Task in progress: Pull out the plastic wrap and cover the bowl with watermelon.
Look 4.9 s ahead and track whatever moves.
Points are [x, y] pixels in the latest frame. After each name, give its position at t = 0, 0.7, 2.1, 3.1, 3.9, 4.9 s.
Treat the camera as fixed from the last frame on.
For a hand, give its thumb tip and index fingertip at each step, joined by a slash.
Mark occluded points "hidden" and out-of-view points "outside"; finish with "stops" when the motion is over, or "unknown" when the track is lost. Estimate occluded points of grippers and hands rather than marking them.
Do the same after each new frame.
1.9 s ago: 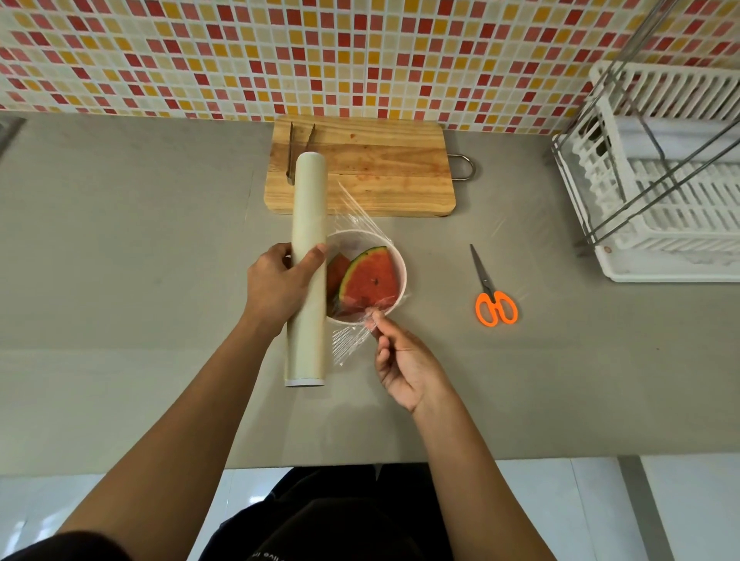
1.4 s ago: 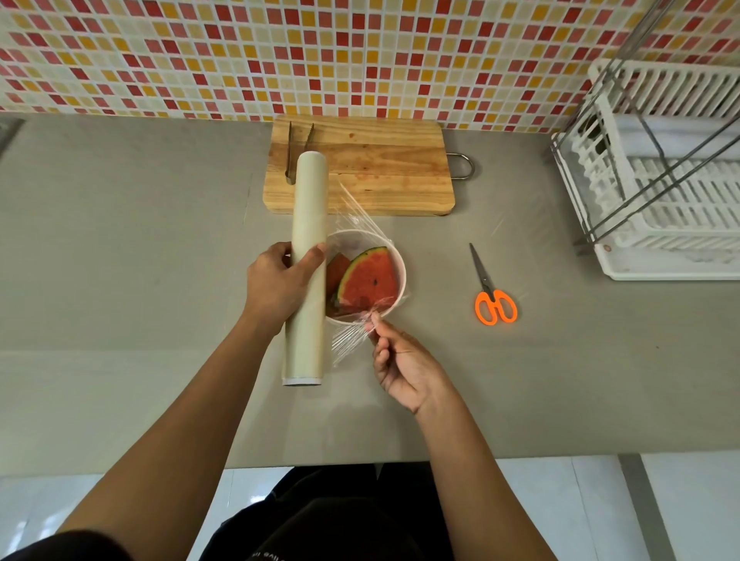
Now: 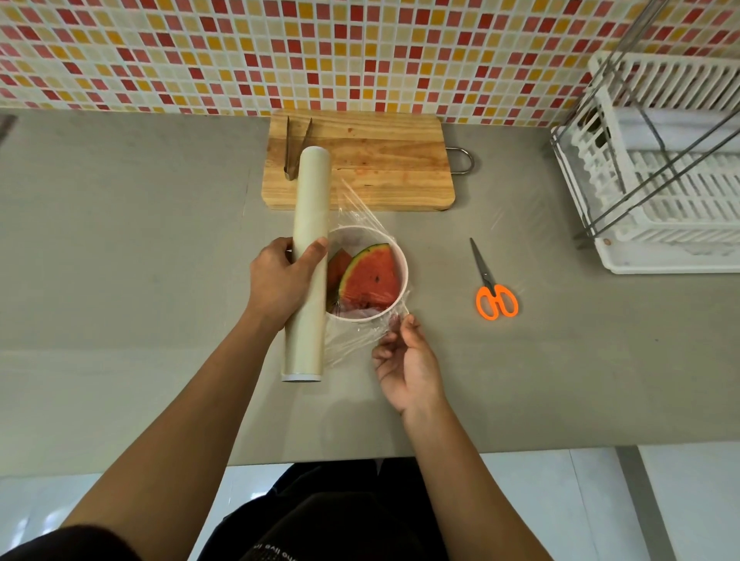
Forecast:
roll of plastic wrap: [309, 261] [306, 262] [304, 270] [310, 254] [319, 257] [327, 232]
white bowl of watermelon: [362, 273] [362, 273] [356, 269] [377, 256] [386, 249] [397, 232]
left hand: [320, 236]/[306, 246] [316, 237]/[304, 247] [301, 239]/[289, 231] [320, 246]/[304, 255] [338, 277]/[319, 269] [339, 281]/[325, 279]
right hand: [400, 318]/[406, 321] [406, 336]/[392, 321] [397, 227]/[363, 236] [415, 223]/[399, 238] [420, 214]/[405, 227] [430, 199]/[415, 206]

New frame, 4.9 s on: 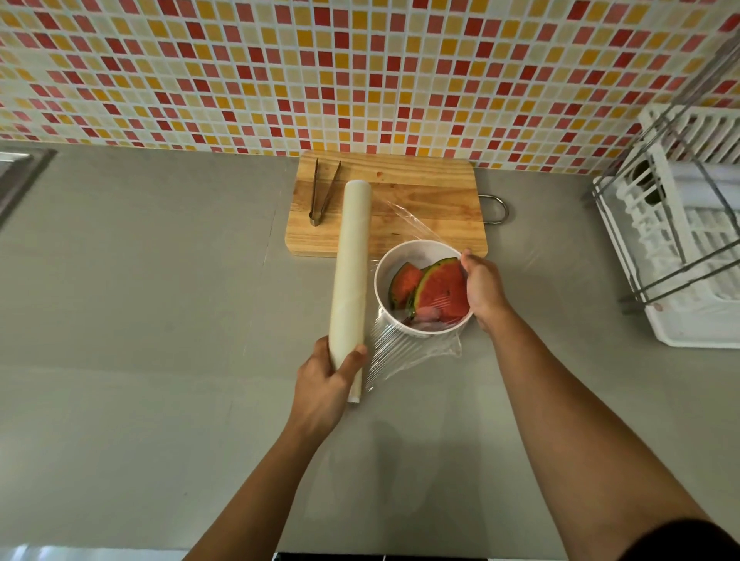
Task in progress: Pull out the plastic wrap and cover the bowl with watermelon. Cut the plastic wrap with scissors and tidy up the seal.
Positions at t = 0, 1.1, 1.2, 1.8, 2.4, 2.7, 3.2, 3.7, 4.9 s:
roll of plastic wrap: [350, 289] [342, 288] [345, 287] [345, 291] [339, 299] [337, 306] [335, 300] [332, 296] [310, 293]
orange-handled scissors: [523, 349] [523, 349] [523, 349] [507, 355] [381, 457] [361, 426] [357, 391] [353, 335] [334, 304]
left hand: [360, 345]/[345, 338] [346, 346]/[328, 352] [347, 346]/[329, 353] [345, 345]/[331, 359] [337, 349]/[329, 371] [334, 347]/[328, 378] [329, 349]/[324, 377] [323, 349]/[318, 364] [289, 355]/[286, 368]
right hand: [461, 253]/[444, 259] [509, 284]/[508, 291] [521, 331]/[532, 333] [497, 369]/[502, 370] [363, 471]/[378, 473] [345, 433]/[353, 442] [347, 392]/[351, 405] [341, 339]/[344, 351] [322, 302]/[323, 322]

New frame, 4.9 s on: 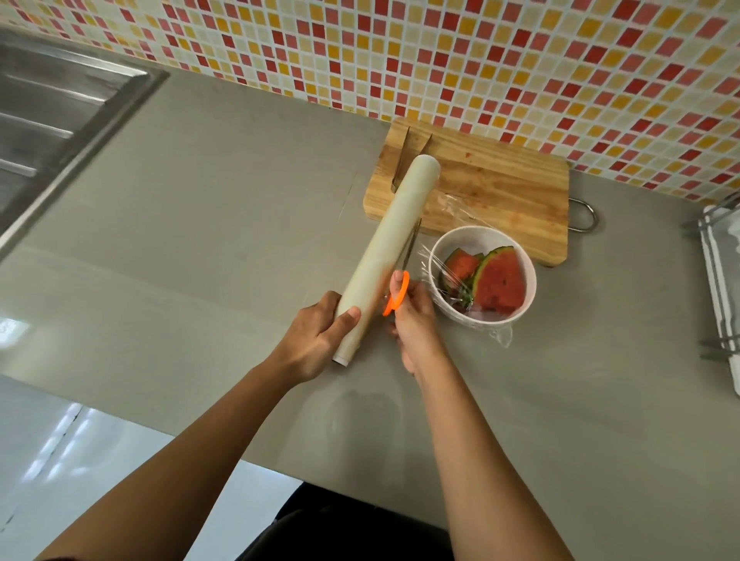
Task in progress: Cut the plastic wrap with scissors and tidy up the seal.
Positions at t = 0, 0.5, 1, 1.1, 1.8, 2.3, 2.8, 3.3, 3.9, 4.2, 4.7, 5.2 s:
roll of plastic wrap: [385, 254] [376, 262] [376, 257] [375, 256] [356, 254] [328, 255] [291, 272] [284, 279] [286, 283] stops
white bowl of watermelon: [481, 275] [481, 275] [481, 275] [481, 275] [481, 275] [481, 275] [481, 275] [481, 275] [481, 275] [481, 275] [453, 300] [451, 311]
orange-handled scissors: [405, 271] [401, 253] [405, 245] [405, 243] [401, 235] [391, 209] [366, 227] [336, 310] [329, 308] [350, 301] stops
left hand: [354, 308]/[345, 320] [340, 318]/[331, 321] [376, 258]/[373, 256] [370, 257]/[371, 258] [348, 255]/[355, 257] [318, 254]/[329, 262] [284, 272]/[284, 282] [277, 284]/[283, 292] [272, 280]/[251, 264] [334, 242]/[349, 252] [397, 243]/[429, 274] [429, 259]/[432, 276]
right hand: [393, 266]/[388, 287] [384, 253]/[379, 263] [390, 243]/[381, 254] [390, 243]/[382, 255] [392, 229]/[381, 251] [380, 203]/[368, 228] [356, 233]/[355, 242] [329, 319]/[344, 320] [317, 303]/[342, 299] [579, 215]/[555, 227] [545, 289]/[477, 304] [519, 251]/[491, 280]

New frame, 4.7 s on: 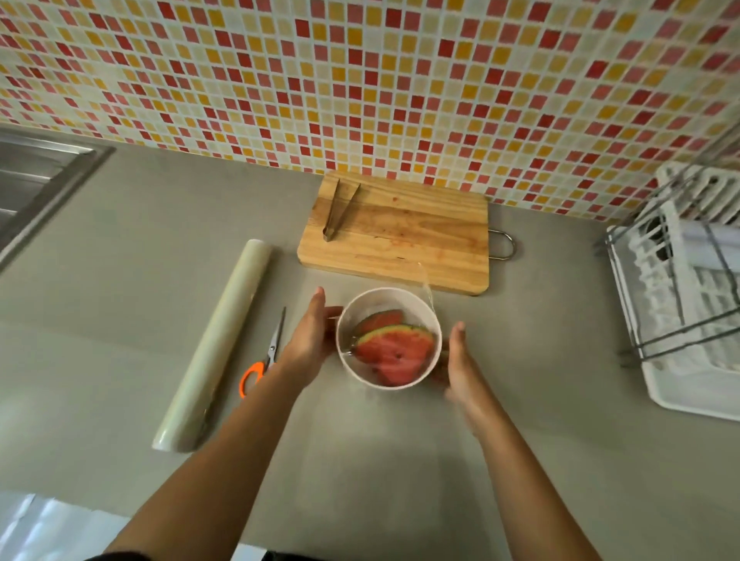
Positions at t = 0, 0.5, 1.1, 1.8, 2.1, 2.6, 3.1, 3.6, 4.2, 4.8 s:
left hand: [325, 291]/[361, 316] [357, 302]/[362, 318] [359, 291]/[360, 318] [356, 285]/[354, 304] [356, 296]/[353, 314] [354, 314]/[365, 303] [347, 321]/[367, 309] [341, 324]/[363, 312] [334, 318]/[356, 313] [304, 315]/[325, 332]
right hand: [452, 324]/[409, 339] [439, 286]/[416, 316] [427, 288]/[411, 309] [435, 283]/[421, 288] [425, 295]/[415, 300] [443, 324]/[431, 292] [454, 323]/[440, 309] [455, 317]/[427, 294] [455, 308]/[423, 319] [452, 286]/[400, 307]

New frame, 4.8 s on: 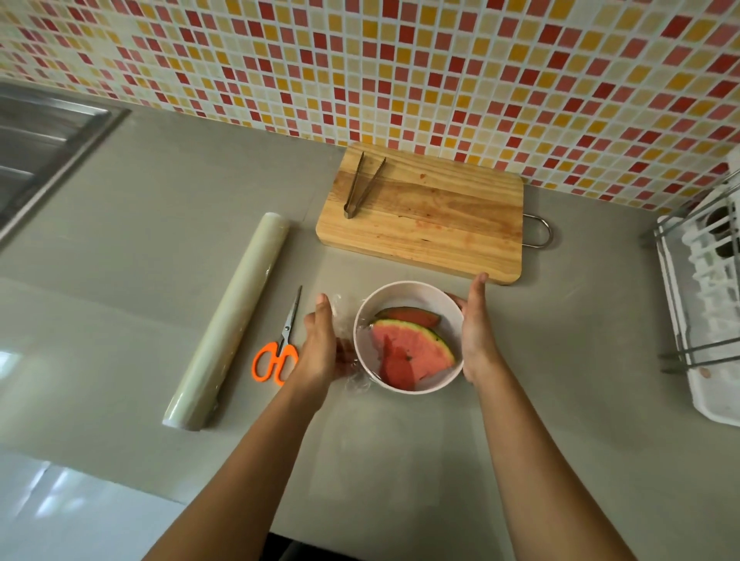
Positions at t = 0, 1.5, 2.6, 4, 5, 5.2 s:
left hand: [320, 296]/[341, 314] [396, 281]/[399, 300] [385, 267]/[395, 280] [405, 269]/[406, 280] [388, 283]/[382, 263] [352, 275]/[358, 277]
right hand: [482, 274]/[423, 293] [437, 281]/[415, 292] [448, 284]/[424, 293] [428, 267]/[418, 276] [447, 297]/[436, 279] [480, 294]/[469, 286]

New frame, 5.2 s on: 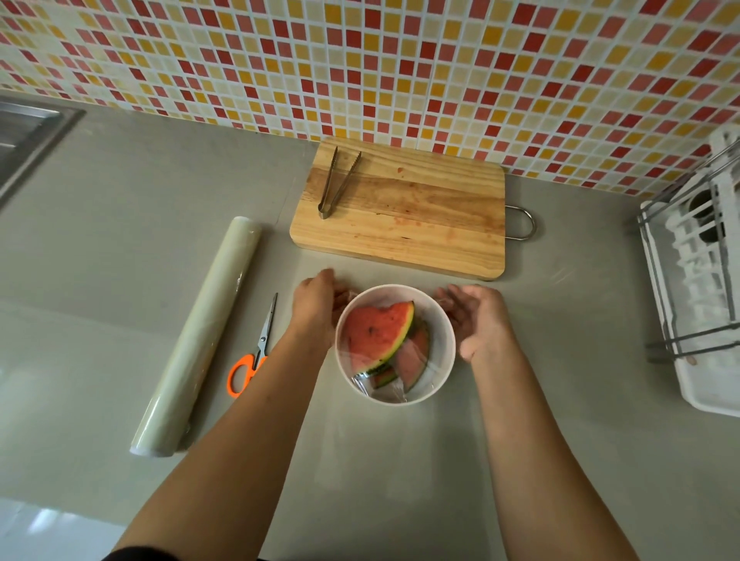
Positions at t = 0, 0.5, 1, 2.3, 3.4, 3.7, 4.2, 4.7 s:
white bowl of watermelon: [395, 344] [393, 345] [395, 344] [393, 346] [389, 356] [383, 356] [401, 348] [388, 338]
left hand: [329, 279]/[336, 281] [357, 286]/[381, 275] [352, 274]/[388, 286] [307, 354]/[363, 348] [312, 296]/[364, 303] [308, 335]/[358, 323] [312, 306]/[341, 319] [306, 290]/[327, 290]
right hand: [463, 292]/[452, 284] [455, 293]/[417, 277] [456, 277]/[398, 301] [481, 294]/[433, 291] [465, 299]/[404, 301] [451, 305]/[410, 299] [474, 324]/[424, 317] [480, 318]/[431, 307]

